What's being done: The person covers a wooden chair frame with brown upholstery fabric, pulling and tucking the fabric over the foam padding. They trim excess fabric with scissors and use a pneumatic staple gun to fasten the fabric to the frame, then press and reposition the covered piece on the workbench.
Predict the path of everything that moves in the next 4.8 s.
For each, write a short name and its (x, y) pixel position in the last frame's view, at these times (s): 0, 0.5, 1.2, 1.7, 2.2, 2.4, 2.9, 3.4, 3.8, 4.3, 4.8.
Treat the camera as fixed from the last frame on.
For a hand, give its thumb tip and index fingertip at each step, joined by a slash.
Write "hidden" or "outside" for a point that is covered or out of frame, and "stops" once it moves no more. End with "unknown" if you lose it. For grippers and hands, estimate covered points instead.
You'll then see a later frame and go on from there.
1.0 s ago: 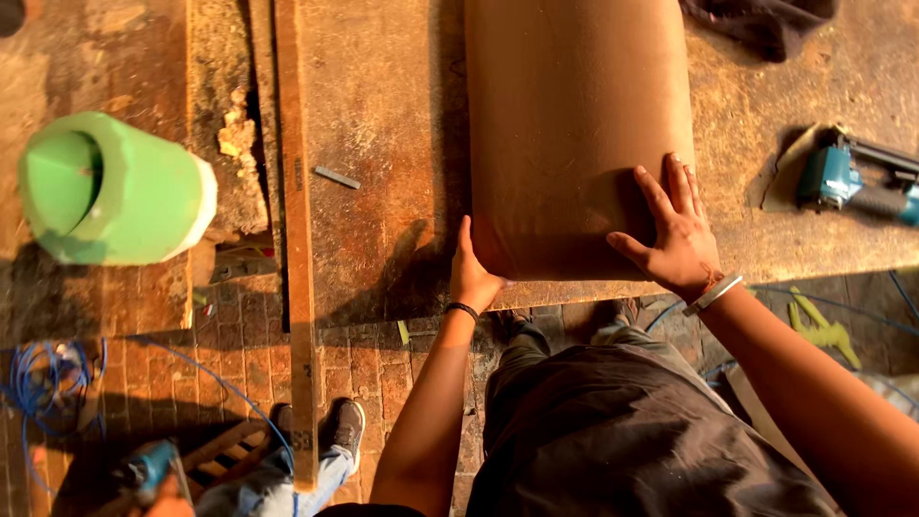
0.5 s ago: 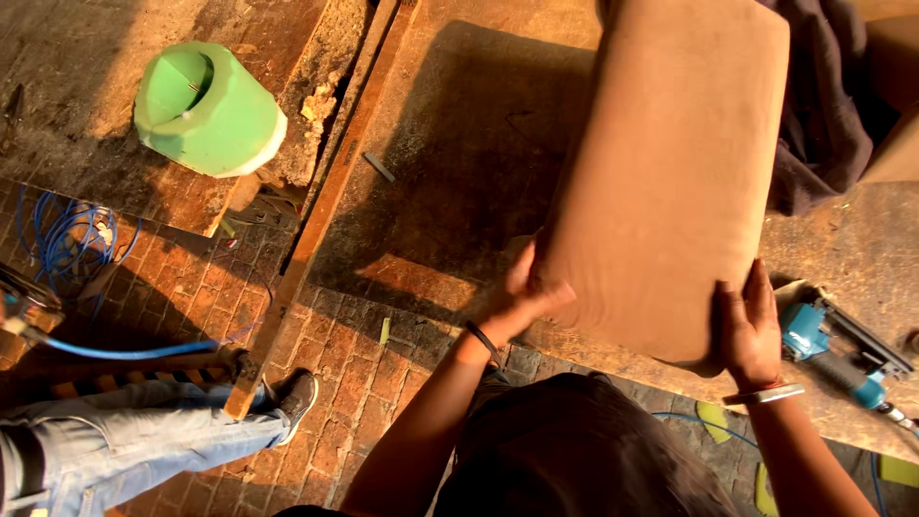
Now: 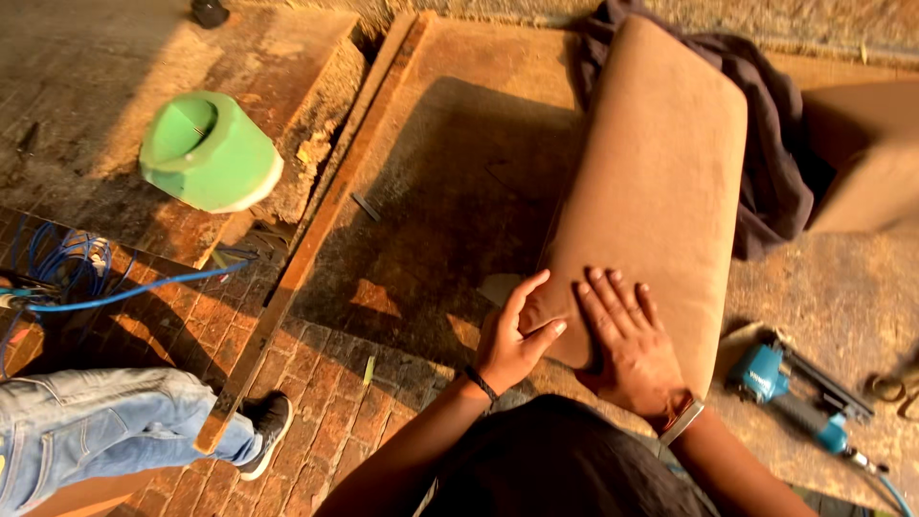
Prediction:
brown upholstered chair panel: (646, 208) (657, 186) (713, 212) (714, 237) (723, 245) (731, 243) (721, 254) (720, 230) (684, 203) (664, 190) (622, 198)
left hand: (561, 324)/(543, 269) (535, 257)/(513, 218) (538, 240)/(541, 254) (556, 300)/(521, 251) (568, 266)/(544, 241) (542, 244)/(536, 249) (491, 266)/(521, 257) (550, 302)/(534, 263) (529, 303)/(516, 270) (534, 324)/(512, 272) (496, 313)/(492, 293)
right hand: (571, 369)/(576, 281) (551, 293)/(568, 246) (565, 290)/(588, 216) (540, 247)/(567, 216) (572, 236)/(587, 226) (564, 267)/(572, 229) (547, 303)/(565, 241) (538, 260)/(561, 207) (509, 199)/(532, 188) (516, 188)/(522, 153) (503, 209)/(501, 165)

